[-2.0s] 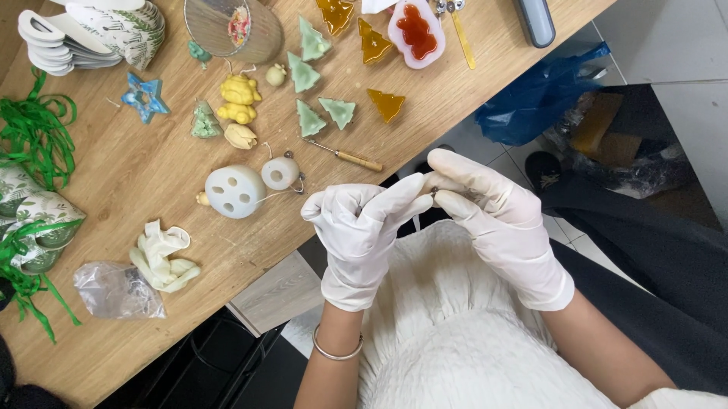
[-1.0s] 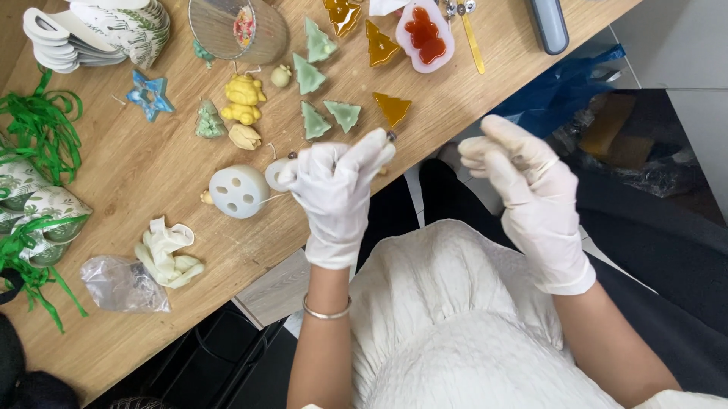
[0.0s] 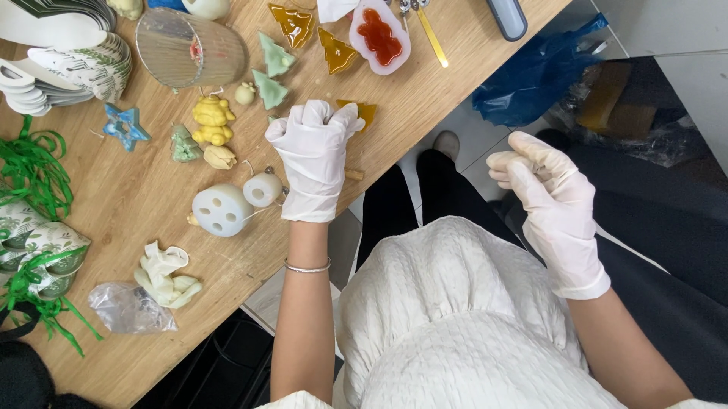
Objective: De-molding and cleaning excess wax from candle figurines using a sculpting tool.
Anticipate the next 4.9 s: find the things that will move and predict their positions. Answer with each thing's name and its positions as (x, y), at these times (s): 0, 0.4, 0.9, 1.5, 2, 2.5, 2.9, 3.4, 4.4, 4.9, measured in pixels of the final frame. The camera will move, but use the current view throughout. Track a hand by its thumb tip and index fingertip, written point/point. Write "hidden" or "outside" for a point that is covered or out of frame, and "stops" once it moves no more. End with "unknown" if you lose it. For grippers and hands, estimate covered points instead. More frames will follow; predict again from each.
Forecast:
left hand: (356, 127)/(353, 113) (354, 130)/(350, 117) (351, 149)/(341, 129) (337, 141)/(325, 114) (300, 245)/(277, 233) (303, 251)/(281, 238) (306, 252)/(281, 238) (309, 249)/(287, 236) (323, 245)/(303, 231) (481, 274)/(471, 267)
right hand: (514, 168)/(514, 141) (513, 169)/(514, 142) (510, 171)/(511, 144) (459, 170)/(468, 140) (363, 152)/(382, 99) (358, 147)/(378, 101) (361, 138)/(379, 103) (358, 141)/(378, 99) (377, 190)/(370, 158) (433, 163)/(444, 97)

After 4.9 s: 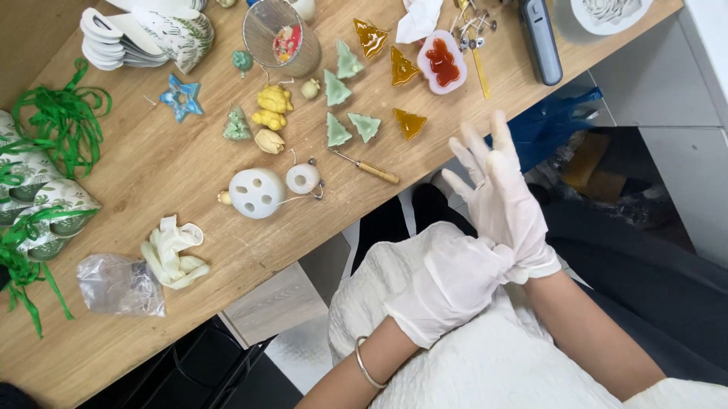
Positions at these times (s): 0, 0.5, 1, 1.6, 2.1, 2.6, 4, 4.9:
smooth pale green tree candle: (364, 126) (364, 126) (364, 126) (364, 126) (364, 126) (364, 126) (364, 126) (381, 185)
left hand: (501, 273)/(492, 265) (523, 275)/(489, 270) (321, 235)/(323, 235) (303, 245)/(311, 233) (297, 250)/(307, 236) (293, 253)/(301, 238) (404, 167)/(365, 134) (410, 202)/(371, 160)
right hand: (498, 151)/(497, 115) (562, 145)/(516, 131) (512, 198)/(487, 184) (482, 210)/(469, 198) (476, 208)/(458, 197) (463, 209)/(452, 203) (459, 165)/(455, 156) (395, 172)/(381, 158)

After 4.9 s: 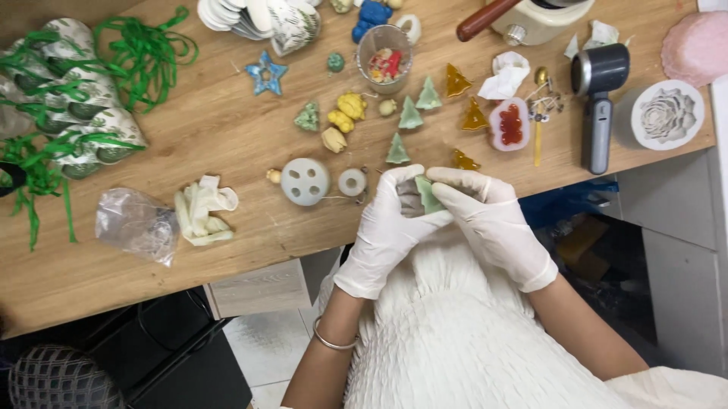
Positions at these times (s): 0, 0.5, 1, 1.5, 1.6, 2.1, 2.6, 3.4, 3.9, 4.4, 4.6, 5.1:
smooth pale green tree candle: (428, 194) (419, 162) (416, 156) stops
rough green wax tree in metal mold: (307, 117) (307, 117) (264, 136) (275, 197) (296, 200) (395, 221) (395, 190) (335, 215) (314, 227) (322, 211) (318, 204) (331, 206)
thin metal sculpting tool: hidden hidden hidden hidden hidden hidden hidden (337, 201) (347, 218) (349, 222) (337, 216) (336, 206)
left hand: (448, 217)/(419, 170) (293, 139)/(309, 97) (291, 146)/(275, 119) (309, 204)/(292, 182) (328, 210)/(310, 183) (422, 231)/(384, 182) (434, 201)/(392, 144) (356, 223)/(342, 181) (335, 224)/(328, 197) (346, 225)/(340, 191) (347, 223)/(336, 183) (365, 230)/(354, 176)
right hand: (444, 187)/(430, 171) (427, 159)/(434, 152) (404, 198)/(412, 190) (603, 120)/(616, 110) (612, 74)/(619, 68) (565, 61)/(596, 48) (671, 23)/(667, 25) (349, 209)/(333, 189) (360, 222)/(353, 218) (351, 231)/(357, 225) (335, 225)/(344, 211) (349, 219)/(339, 201)

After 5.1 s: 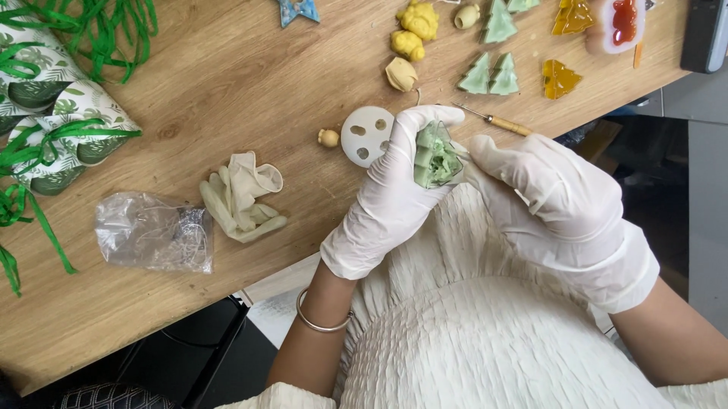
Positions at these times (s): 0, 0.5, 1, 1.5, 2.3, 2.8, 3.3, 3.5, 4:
rough green wax tree in metal mold: (436, 158) (437, 163) (438, 168) (441, 172) (436, 155) (456, 167) (440, 171) (435, 170) (438, 157)
thin metal sculpting tool: (463, 156) (459, 161) (458, 161) (455, 176) (476, 161) (469, 157) (449, 164) (451, 160) (454, 150)
left hand: (471, 182)/(452, 113) (469, 189)/(453, 125) (464, 191)/(457, 132) (444, 181)/(457, 134) (400, 109)/(443, 116) (433, 122)/(454, 144) (420, 126)/(441, 145) (417, 127)/(437, 142) (415, 104)/(443, 133)
right hand: (478, 171)/(478, 147) (470, 174)/(470, 154) (470, 178)/(466, 154) (470, 187)/(449, 173) (488, 173)/(494, 163) (472, 181)/(478, 176) (455, 170)/(458, 174) (449, 166)/(453, 169) (460, 161)/(460, 162)

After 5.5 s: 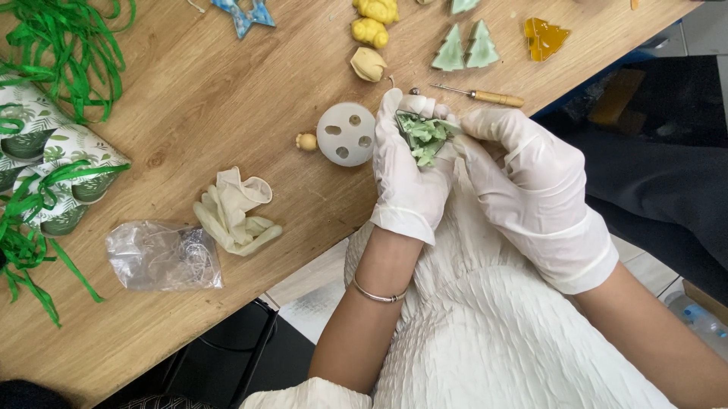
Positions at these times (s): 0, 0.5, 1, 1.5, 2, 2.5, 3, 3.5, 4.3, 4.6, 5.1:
rough green wax tree in metal mold: (423, 137) (425, 147) (436, 151) (452, 146) (461, 146) (429, 128) (432, 122) (438, 122) (443, 122) (434, 118) (426, 119)
thin metal sculpting tool: (453, 128) (433, 133) (446, 126) (458, 119) (458, 120) (424, 108) (434, 103) (441, 105) (448, 106) (441, 101) (429, 122)
left hand: (389, 93)/(412, 108) (396, 97)/(430, 116) (406, 97)/(441, 112) (419, 106)/(421, 78) (468, 144)/(442, 86) (431, 130)/(405, 69) (387, 92)/(413, 66) (413, 82)/(422, 57) (438, 125)/(412, 68) (422, 119)/(396, 66) (408, 101)/(397, 63)
right hand: (461, 146)/(472, 122) (446, 165)/(440, 137) (448, 152)/(442, 126) (466, 131)/(469, 115) (469, 118)/(475, 115) (434, 96)/(437, 99) (445, 97)/(451, 94) (455, 101)/(459, 102) (464, 101)/(466, 89) (470, 90)/(467, 85) (451, 108)/(447, 113)

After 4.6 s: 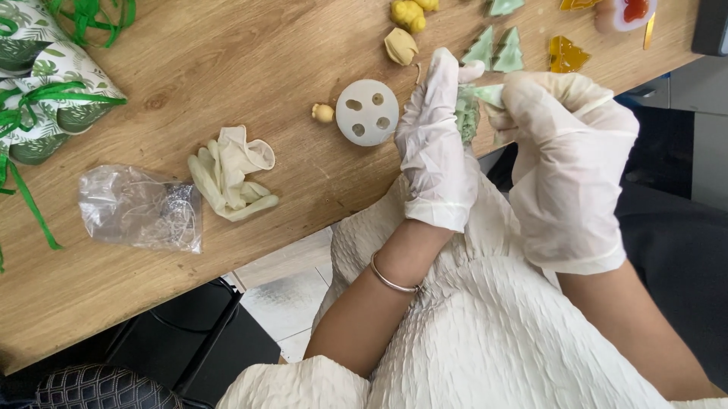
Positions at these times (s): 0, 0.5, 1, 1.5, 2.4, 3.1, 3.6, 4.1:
rough green wax tree in metal mold: (468, 115) (459, 114) (463, 114) (458, 112) (457, 114) (452, 112) (445, 109) (427, 110)
thin metal sculpting tool: (489, 94) (469, 115) (476, 114) (481, 107) (462, 125) (457, 124) (447, 124) hidden
left hand: (453, 114)/(445, 54) (446, 93)/(444, 52) (440, 70)/(464, 57) (432, 70)/(458, 57) (451, 88)/(451, 50) (431, 60)/(454, 48) (431, 77)/(438, 49) (403, 68)/(430, 74)
right hand: (523, 88)/(518, 83) (494, 104)/(489, 109) (501, 101)/(493, 103) (505, 100)/(497, 106) (477, 112)/(473, 111) (482, 116)/(465, 111) (458, 114)/(453, 113) (430, 144)/(425, 138)

